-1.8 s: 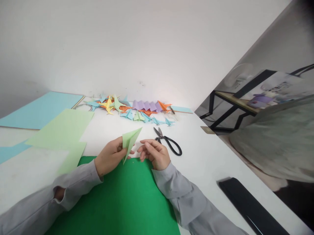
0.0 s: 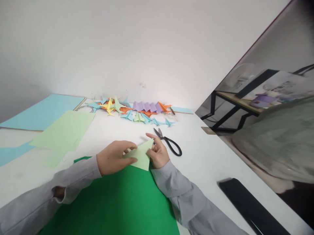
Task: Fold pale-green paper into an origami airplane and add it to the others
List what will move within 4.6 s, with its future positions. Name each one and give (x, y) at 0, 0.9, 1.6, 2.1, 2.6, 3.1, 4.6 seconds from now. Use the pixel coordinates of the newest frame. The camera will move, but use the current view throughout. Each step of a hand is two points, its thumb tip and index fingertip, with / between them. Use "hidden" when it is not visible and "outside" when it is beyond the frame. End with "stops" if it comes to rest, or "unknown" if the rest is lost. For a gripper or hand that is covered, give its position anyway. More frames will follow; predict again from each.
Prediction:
small pale-green origami paper: (142, 155) (128, 146) (130, 144) (127, 142) (129, 139) (129, 139) (129, 143)
left hand: (136, 158)/(139, 152) (125, 138)/(121, 126) (120, 143)/(129, 143) (116, 144)/(122, 147) (120, 138)/(118, 134) (124, 146)/(130, 143) (123, 146)/(129, 143)
right hand: (142, 147)/(147, 135) (136, 149)/(132, 147) (141, 147)/(134, 141) (138, 147)/(135, 147) (137, 140)/(142, 144) (135, 139)/(138, 137) (138, 144)/(139, 139)

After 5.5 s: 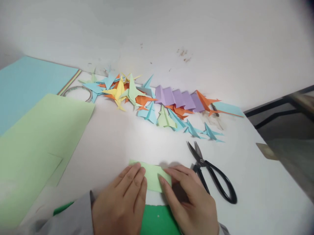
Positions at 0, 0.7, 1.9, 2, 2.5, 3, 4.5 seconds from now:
right hand: (165, 180)/(165, 172) (169, 179)/(163, 177) (159, 184)/(165, 178) (159, 185)/(165, 180) (161, 184)/(165, 184) (161, 183)/(166, 180) (160, 184)/(166, 176)

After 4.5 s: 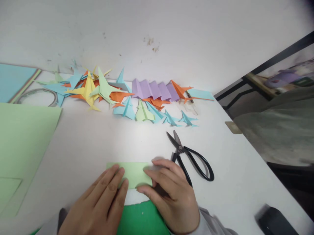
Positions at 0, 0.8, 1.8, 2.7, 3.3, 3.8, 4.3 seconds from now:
left hand: (114, 200)/(128, 183) (117, 200)/(128, 184) (117, 193)/(128, 182) (118, 199)/(129, 183) (116, 194)/(127, 179) (122, 192)/(126, 180) (135, 206)/(129, 183)

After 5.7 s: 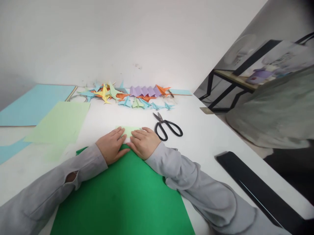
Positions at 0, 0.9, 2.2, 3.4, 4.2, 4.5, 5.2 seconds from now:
small pale-green origami paper: (130, 133) (127, 133) (128, 132) (119, 128) (122, 128) (121, 126) (128, 137)
left hand: (128, 149)/(126, 136) (116, 140)/(118, 140) (123, 136)/(125, 135) (122, 130)/(125, 138) (122, 128)/(118, 133) (124, 128)/(124, 126) (131, 144)/(130, 137)
right hand: (127, 144)/(131, 140) (138, 139)/(139, 143) (132, 137)/(132, 137) (129, 138)/(129, 139) (128, 124)/(131, 132) (127, 127)/(128, 133) (122, 134)/(124, 132)

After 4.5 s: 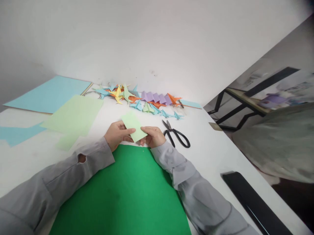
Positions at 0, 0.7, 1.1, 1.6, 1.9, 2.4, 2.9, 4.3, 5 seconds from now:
small pale-green origami paper: (134, 127) (139, 138) (141, 142) (141, 141) (146, 136) (143, 139) (145, 135) (144, 142) (142, 143)
left hand: (138, 129)/(136, 126) (142, 145)/(140, 139) (139, 137)/(135, 144) (137, 138)/(132, 145) (135, 138)/(135, 145) (135, 131)/(134, 139) (140, 134)/(138, 139) (140, 141)/(133, 149) (140, 143)/(131, 150)
right hand: (140, 128)/(139, 134) (135, 134)/(135, 132) (136, 133)/(142, 136) (140, 129)/(143, 132) (147, 124)/(149, 123) (144, 127)/(146, 128) (142, 130)/(142, 126) (141, 128)/(141, 128) (147, 123)/(149, 124)

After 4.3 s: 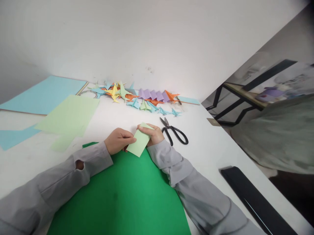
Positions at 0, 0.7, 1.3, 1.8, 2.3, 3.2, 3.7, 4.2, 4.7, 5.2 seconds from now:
small pale-green origami paper: (140, 140) (139, 142) (135, 135) (135, 139) (136, 143) (138, 131) (133, 127) stops
left hand: (136, 139)/(130, 148) (137, 142)/(127, 149) (135, 129)/(129, 139) (135, 132)/(129, 141) (132, 125)/(127, 138) (133, 133)/(135, 129) (135, 133)/(134, 131) (134, 128)/(133, 129) (135, 130)/(131, 129) (133, 129)/(126, 121)
right hand: (138, 127)/(138, 127) (144, 121)/(145, 122) (136, 128)/(135, 129) (139, 124)/(139, 132) (134, 130)/(138, 138) (141, 123)/(142, 117) (133, 135)/(134, 131) (136, 128)/(137, 130) (134, 129)/(136, 132) (133, 130)/(136, 129)

